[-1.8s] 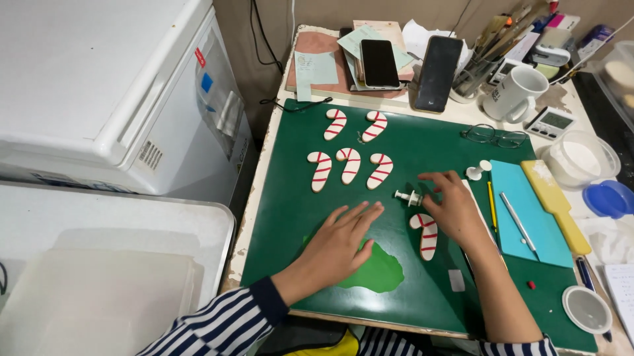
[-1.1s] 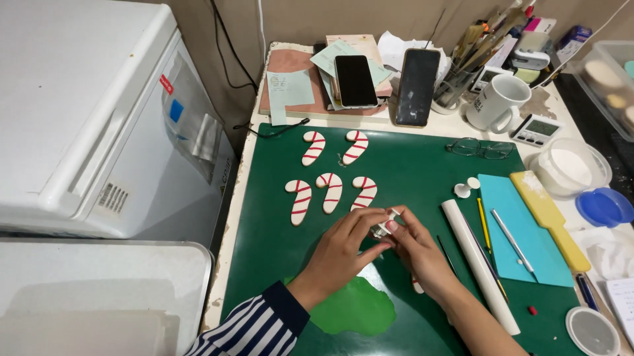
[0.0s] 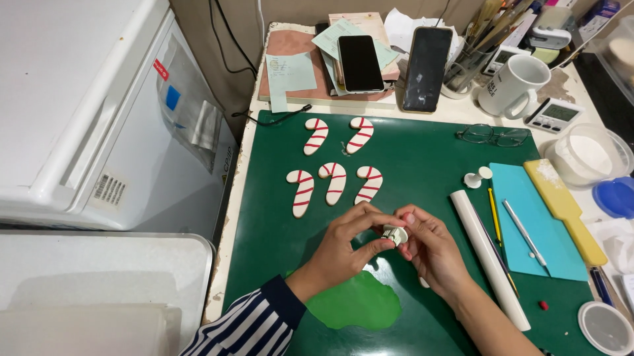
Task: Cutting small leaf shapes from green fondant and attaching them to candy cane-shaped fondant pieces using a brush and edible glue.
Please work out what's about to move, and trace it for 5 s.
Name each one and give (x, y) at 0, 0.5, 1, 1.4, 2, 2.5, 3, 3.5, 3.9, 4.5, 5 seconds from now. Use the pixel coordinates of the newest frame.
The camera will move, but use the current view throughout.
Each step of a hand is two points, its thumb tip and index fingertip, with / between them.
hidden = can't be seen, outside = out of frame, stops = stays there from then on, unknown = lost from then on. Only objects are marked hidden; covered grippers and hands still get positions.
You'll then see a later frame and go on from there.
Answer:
white leaf plunger cutter: (395, 235) (393, 234) (393, 235) (390, 234) (391, 222) (391, 225) (407, 233) (386, 305) (383, 309) stops
left hand: (394, 243)/(402, 224) (393, 237)/(401, 227) (391, 239)/(399, 225) (386, 239)/(394, 225) (379, 229)/(385, 216) (380, 232)/(386, 217) (374, 230)/(387, 211) (401, 283)/(413, 259) (401, 305)/(421, 261) (394, 305)/(419, 265) (392, 304)/(425, 271)
right hand: (407, 214)/(395, 221) (405, 214)/(396, 219) (406, 212)/(398, 221) (406, 212)/(394, 220) (408, 212)/(394, 206) (403, 214)/(391, 212) (404, 239)/(404, 229) (389, 308)/(388, 302) (385, 311)/(383, 302) stops

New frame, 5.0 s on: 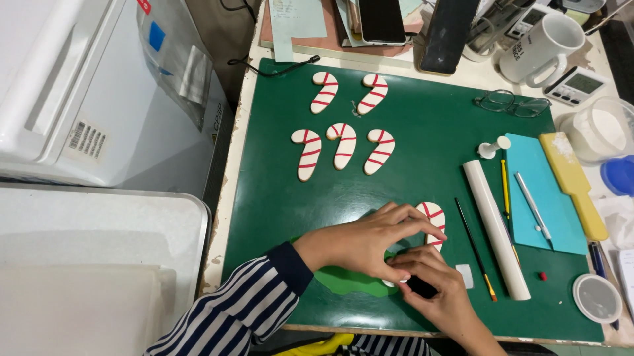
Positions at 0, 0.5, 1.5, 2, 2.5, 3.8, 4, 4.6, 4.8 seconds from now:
white leaf plunger cutter: (393, 280) (393, 280) (396, 279) (393, 274) (395, 276) (438, 270) (441, 261) (440, 248) (439, 250)
black paintbrush with gold ferrule: (477, 250) (477, 250) (477, 250) (477, 250) (477, 250) (477, 250) (477, 250) (543, 286) (531, 303)
left hand: (406, 274)/(444, 242) (407, 275)/(442, 245) (409, 266)/(437, 258) (401, 219)/(421, 230) (401, 227)/(424, 233) (437, 284)/(459, 264) (429, 267)/(453, 253) (426, 256)/(452, 242) (426, 255)/(455, 245)
right hand: (394, 280)/(389, 272) (394, 279)/(389, 270) (397, 279)/(392, 268) (396, 279)/(389, 271) (396, 279)/(391, 271) (441, 274)/(426, 255) (464, 263)/(450, 243) (518, 275)/(518, 275) (504, 289)/(500, 285)

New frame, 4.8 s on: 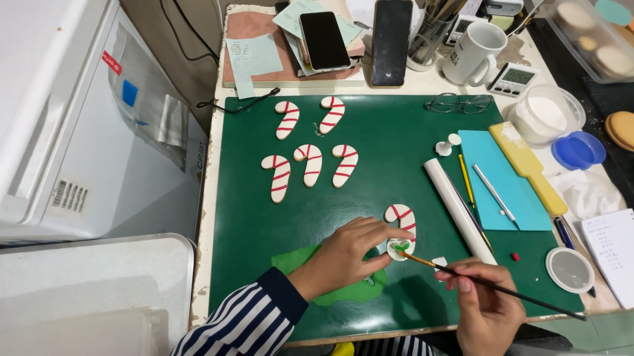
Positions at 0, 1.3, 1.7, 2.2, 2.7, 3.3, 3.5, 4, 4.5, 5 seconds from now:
white leaf plunger cutter: (399, 248) (398, 254) (397, 252) (395, 248) (392, 237) (393, 235) (394, 235) (394, 239) stops
black paintbrush with gold ferrule: (485, 283) (547, 217) (522, 214) stops
purple paintbrush: (467, 212) (467, 212) (464, 207) outside outside outside outside (507, 260) (491, 254) (489, 250)
left hand: (390, 255)/(411, 241) (390, 257)/(410, 244) (390, 259)/(408, 245) (387, 254)/(407, 240) (382, 244)/(402, 228) (383, 243)/(401, 225) (385, 243)/(402, 226) stops
right hand: (464, 274)/(462, 272) (543, 219)/(550, 234) (470, 217)/(475, 217) (624, 176)/(609, 184) (622, 154)/(619, 153) outside outside (495, 255)/(490, 248) (478, 250)/(472, 243) (491, 250)/(483, 244)

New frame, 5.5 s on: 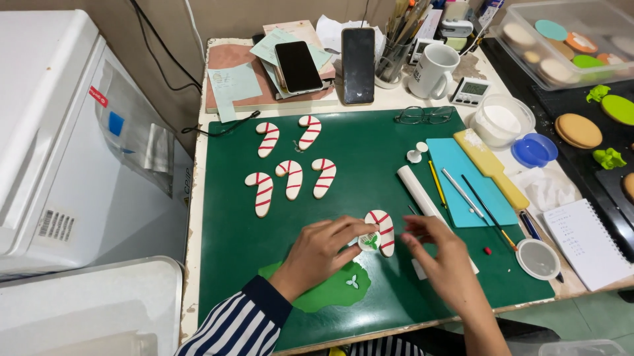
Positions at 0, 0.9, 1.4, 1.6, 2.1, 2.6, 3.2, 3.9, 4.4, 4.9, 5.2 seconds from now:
white leaf plunger cutter: (369, 240) (396, 195) (395, 200) (393, 203) (391, 203) (384, 208) stops
left hand: (360, 245)/(374, 231) (358, 235)/(360, 201) (368, 232)/(371, 190) (367, 223)/(377, 186) (359, 227)/(372, 192) (362, 227)/(372, 193) (363, 227)/(373, 195) (363, 228)/(373, 197) (363, 229)/(373, 197) (367, 227)/(371, 206) (366, 226)/(371, 205)
right hand: (403, 237)/(401, 220) (397, 210)/(401, 176) (399, 211)/(397, 185) (398, 213)/(395, 188) (396, 214)/(392, 189) (393, 215)/(386, 197) (388, 219)/(381, 205) (389, 222)/(381, 209) (389, 224)/(380, 209) (389, 220)/(380, 201) (392, 215)/(385, 194)

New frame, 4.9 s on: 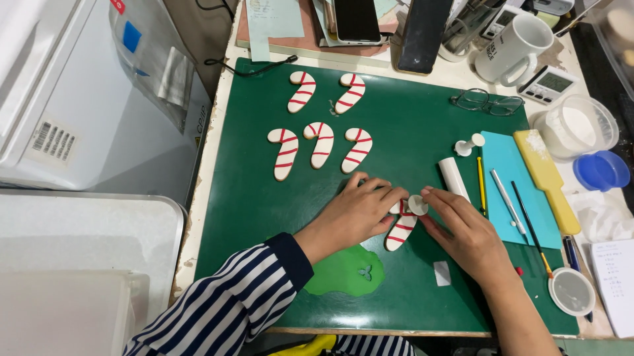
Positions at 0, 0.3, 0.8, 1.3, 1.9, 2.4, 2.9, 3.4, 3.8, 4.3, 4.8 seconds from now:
white leaf plunger cutter: (415, 206) (418, 203) (438, 192) (438, 196) (443, 196) (453, 197) (484, 190) (497, 196) (475, 201) (433, 213) (394, 204)
red-striped fondant candy cane: (404, 224) (405, 225) (405, 224) (404, 226) (404, 226) (405, 224) (400, 199) (405, 142) stops
red-striped fondant candy cane: (360, 149) (360, 149) (360, 149) (360, 149) (360, 149) (360, 149) (360, 149) (360, 147) (364, 162) (378, 190) (378, 190)
left hand: (391, 217)/(402, 196) (390, 216)/(402, 195) (389, 217)/(407, 199) (387, 218)/(409, 205) (398, 229)/(412, 213) (389, 221)/(422, 177) (390, 196)/(419, 157) (353, 166)/(357, 130) (352, 184)/(354, 150) (414, 247)/(424, 204) (392, 226)/(393, 208)
right hand: (421, 218)/(419, 195) (426, 212)/(426, 188) (440, 204)/(441, 177) (441, 208)/(437, 182) (445, 206)/(446, 182) (447, 205)/(457, 191) (473, 195)/(486, 180) (483, 194)/(500, 191) (465, 209)/(476, 197) (436, 224)/(433, 208) (406, 208)/(407, 194)

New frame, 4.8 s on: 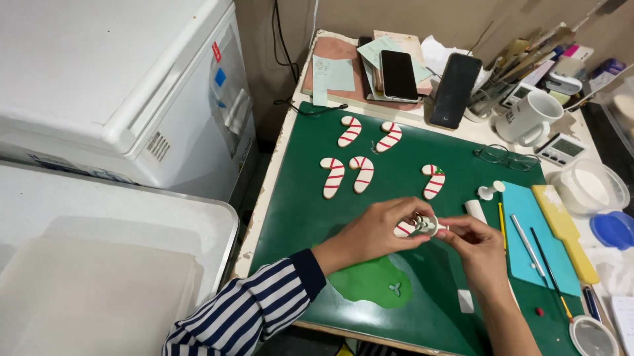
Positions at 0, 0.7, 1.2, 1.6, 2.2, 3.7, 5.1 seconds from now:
white leaf plunger cutter: (427, 224) (427, 239) (426, 244) (424, 241) (420, 237) (393, 273) (392, 277)
left hand: (427, 238)/(430, 223) (427, 250)/(433, 230) (431, 256)/(425, 236) (425, 253)/(422, 232) (424, 249)/(418, 229) (410, 264)/(431, 243) (406, 278)/(432, 237)
right hand: (435, 232)/(437, 221) (431, 245)/(432, 235) (427, 250)/(435, 246) (431, 246)/(429, 238) (429, 244)/(430, 237) (393, 281)/(386, 275) (393, 279)/(390, 279)

